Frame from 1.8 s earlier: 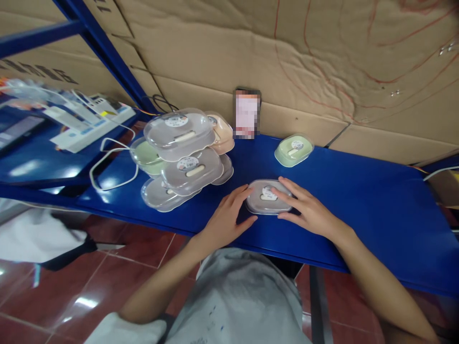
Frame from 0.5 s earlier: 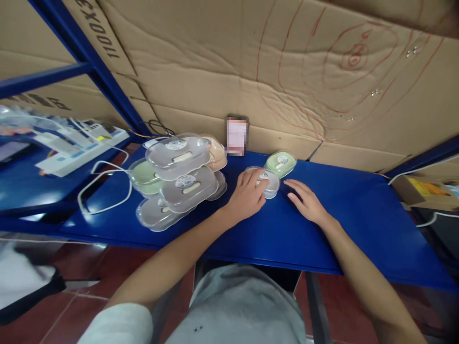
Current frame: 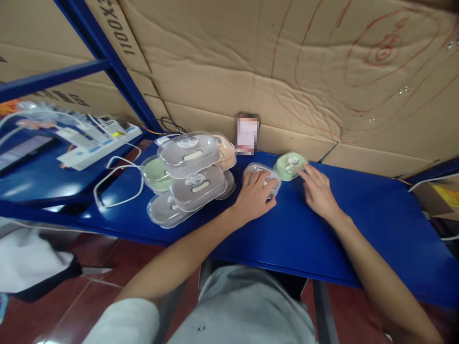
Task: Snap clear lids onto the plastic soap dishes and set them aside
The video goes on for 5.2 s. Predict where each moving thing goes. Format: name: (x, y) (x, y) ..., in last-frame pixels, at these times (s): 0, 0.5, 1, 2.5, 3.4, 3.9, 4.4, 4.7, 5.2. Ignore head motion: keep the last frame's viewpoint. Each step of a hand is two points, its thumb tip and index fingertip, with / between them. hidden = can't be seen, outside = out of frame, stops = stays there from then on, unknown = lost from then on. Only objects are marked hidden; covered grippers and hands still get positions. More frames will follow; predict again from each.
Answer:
small gray soap dish: (263, 181) (275, 187) (283, 192) (281, 159) stops
small green soap dish: (290, 166) (305, 177) (315, 183) (353, 176) stops
large gray soap dish: (189, 154) (189, 154) (189, 154) (189, 154) (297, 176) (291, 182) (286, 182) (297, 175) (304, 171)
small clear lid: (263, 177) (271, 183) (275, 162) hidden hidden hidden hidden hidden hidden
small clear lid: (292, 162) (304, 173) (319, 166) hidden hidden hidden hidden hidden hidden
large clear lid: hidden hidden hidden hidden (302, 171) (292, 177) (322, 203) stops
small cream drip tray: hidden hidden hidden (313, 186) (330, 190) stops
left hand: (272, 195)/(276, 183) (273, 194)/(278, 185) (281, 204)/(277, 193) (278, 196)/(282, 189) (293, 194)/(300, 164) (288, 197)/(292, 161) (285, 191)/(282, 184) (292, 190)/(289, 170) (285, 191)/(289, 176)
right hand: (303, 187)/(293, 171) (305, 185)/(303, 174) (300, 189)/(298, 179) (304, 192)/(294, 181) (295, 196)/(296, 175) (306, 182)/(301, 171) (292, 191)/(287, 178) (296, 189)/(289, 178) (302, 182)/(302, 175)

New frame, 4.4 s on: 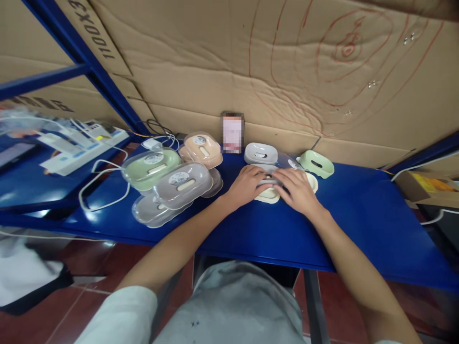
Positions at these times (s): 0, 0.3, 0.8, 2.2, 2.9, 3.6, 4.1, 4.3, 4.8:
large gray soap dish: (268, 176) (276, 168) (284, 165) (299, 172) (299, 172) (299, 172) (299, 172) (299, 179) (299, 178)
large gray soap dish: (184, 184) (184, 184) (184, 184) (268, 177) (302, 159) (267, 151) (274, 162) stops
large cream drip tray: hidden hidden hidden hidden hidden (309, 156) (297, 161) stops
left hand: (270, 185)/(268, 180) (275, 184)/(272, 165) (270, 186)/(273, 171) (275, 193)/(272, 162) (292, 169)/(292, 153) (263, 163)/(268, 156) (266, 170)/(273, 164) (266, 169)/(267, 158) (276, 177)/(278, 165)
right hand: (276, 185)/(272, 173) (279, 183)/(273, 173) (285, 176)/(286, 170) (275, 190)/(287, 157) (304, 167)/(322, 144) (314, 158)/(328, 150) (313, 161)/(319, 151) (295, 173)/(294, 163) (304, 170)/(298, 161)

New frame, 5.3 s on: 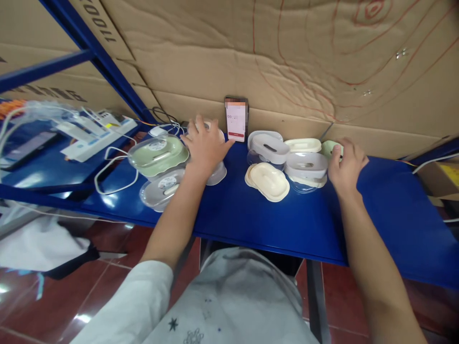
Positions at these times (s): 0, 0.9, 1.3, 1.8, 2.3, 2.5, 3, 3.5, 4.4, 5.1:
large peach soap dish: (207, 137) (297, 160) (342, 145) (352, 134) (304, 137) (302, 136) (296, 133) stops
large green soap dish: (158, 156) (158, 156) (158, 156) (158, 156) (158, 156) (158, 156) (164, 153) (271, 177) (336, 143) (291, 154)
large clear lid: (158, 148) (158, 148) (158, 148) (158, 148) (158, 148) (158, 148) (160, 147) (272, 161) (293, 135) hidden
large cream drip tray: hidden hidden hidden (356, 142) (338, 143) (335, 142) (331, 147) stops
left hand: (232, 140)/(218, 122) (301, 174)/(305, 152) (312, 141)/(315, 132) (333, 149)/(336, 148) (288, 138)/(304, 132) (280, 143)/(291, 136) (170, 168)/(167, 133) (268, 180)/(276, 151) (300, 142)/(301, 115) (286, 171)/(295, 147)
right hand: (337, 147)/(332, 143) (307, 153)/(290, 147) (347, 140)/(341, 136) (352, 139)/(345, 125) (335, 144)/(336, 142) (331, 150)/(334, 153) (328, 152)/(327, 159) (269, 192)/(262, 181) (333, 156)/(337, 145) (286, 175)/(285, 156)

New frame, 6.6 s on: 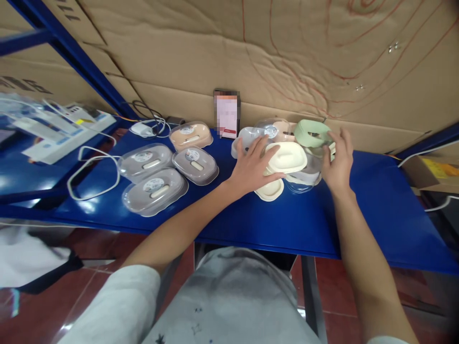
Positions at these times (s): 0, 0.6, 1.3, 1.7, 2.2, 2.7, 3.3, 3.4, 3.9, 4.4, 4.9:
small gray soap dish: hidden hidden hidden hidden hidden hidden (243, 159) (239, 162) (208, 155) stops
large gray soap dish: (196, 165) (196, 165) (230, 195) (241, 190) (274, 170) (284, 159) (309, 140) (306, 142) (290, 161) (265, 141) (269, 159)
large clear lid: (194, 158) (194, 158) (228, 189) (239, 185) (265, 160) (259, 142) (268, 131) (266, 133) (261, 143) stops
large cream drip tray: (286, 158) (286, 152) (289, 156) (303, 156) (297, 155) stops
large cream drip tray: hidden hidden hidden hidden hidden hidden hidden hidden (292, 177) (271, 167) (329, 135)
left hand: (284, 176)/(278, 149) (252, 167)/(252, 145) (223, 211)/(243, 184) (244, 209)/(245, 170) (276, 175)/(276, 153) (265, 156)/(264, 130) (275, 131)/(276, 111) (272, 132)/(274, 113) (283, 176)/(295, 149) (253, 146)/(260, 149) (271, 176)/(272, 167)
right hand: (325, 148)/(325, 133) (283, 169)/(278, 161) (271, 178)/(262, 168) (283, 173)/(278, 155) (269, 183)/(297, 162) (290, 170)/(309, 162) (316, 155)/(324, 138) (315, 155)/(320, 140) (300, 174)/(294, 174) (285, 180)/(280, 179) (344, 146)/(344, 134)

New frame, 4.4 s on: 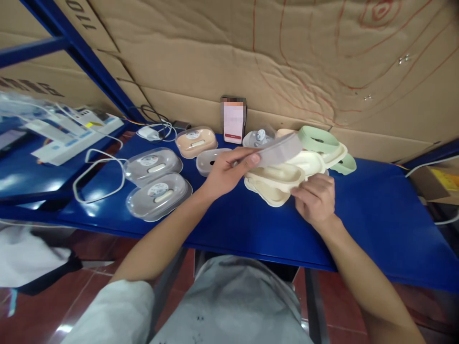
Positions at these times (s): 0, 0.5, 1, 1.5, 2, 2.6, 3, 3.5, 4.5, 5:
large gray soap dish: (275, 151) (277, 168) (279, 175) (276, 128) (269, 126) (263, 131) stops
small peach soap dish: (196, 142) (196, 142) (196, 142) (196, 142) (196, 142) (196, 142) (201, 141) (203, 145) (207, 140) (205, 141)
small clear lid: (194, 137) (194, 137) (194, 137) (194, 137) (194, 137) (194, 137) (196, 136) (198, 127) (384, 164) (361, 180)
large cream drip tray: (278, 176) (338, 146) (323, 139) (333, 143) (336, 145) (329, 146) (323, 158) stops
left hand: (262, 156)/(268, 157) (278, 185)/(279, 175) (280, 191)/(280, 181) (272, 132)/(272, 131) (270, 135)/(273, 122) (241, 148)/(244, 135) (204, 146)/(201, 130) (214, 131)/(194, 121) (202, 145)/(207, 140) (208, 148)/(205, 144)
right hand: (292, 189)/(287, 189) (353, 156)/(354, 144) (335, 158)/(337, 145) (332, 160)/(335, 146) (331, 160)/(335, 146) (335, 165)/(335, 145) (330, 163)/(324, 147) (320, 164)/(313, 153) (379, 159)/(391, 150) (350, 172)/(359, 170)

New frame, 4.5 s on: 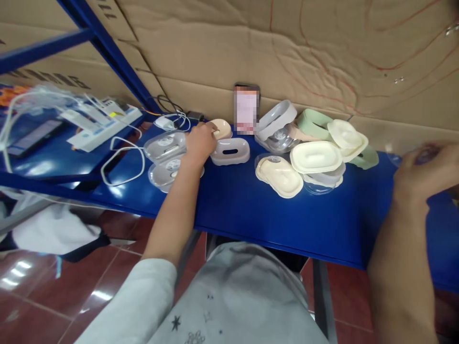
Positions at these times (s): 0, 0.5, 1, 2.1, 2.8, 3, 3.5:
small gray soap dish: (230, 151) (230, 151) (230, 151) (229, 151) (239, 163) stops
small peach soap dish: (218, 130) (216, 131) (217, 132) (213, 130) (213, 124) (213, 120) (207, 131)
small clear lid: (409, 155) (380, 172) hidden (373, 192) stops
left hand: (213, 134)/(217, 130) (219, 138)/(216, 134) (222, 137)/(215, 135) (220, 135)/(218, 134) (215, 131)/(213, 127) (213, 126)/(211, 120) (190, 188)/(177, 161)
right hand: (402, 152)/(417, 142) (367, 166)/(377, 164) unknown

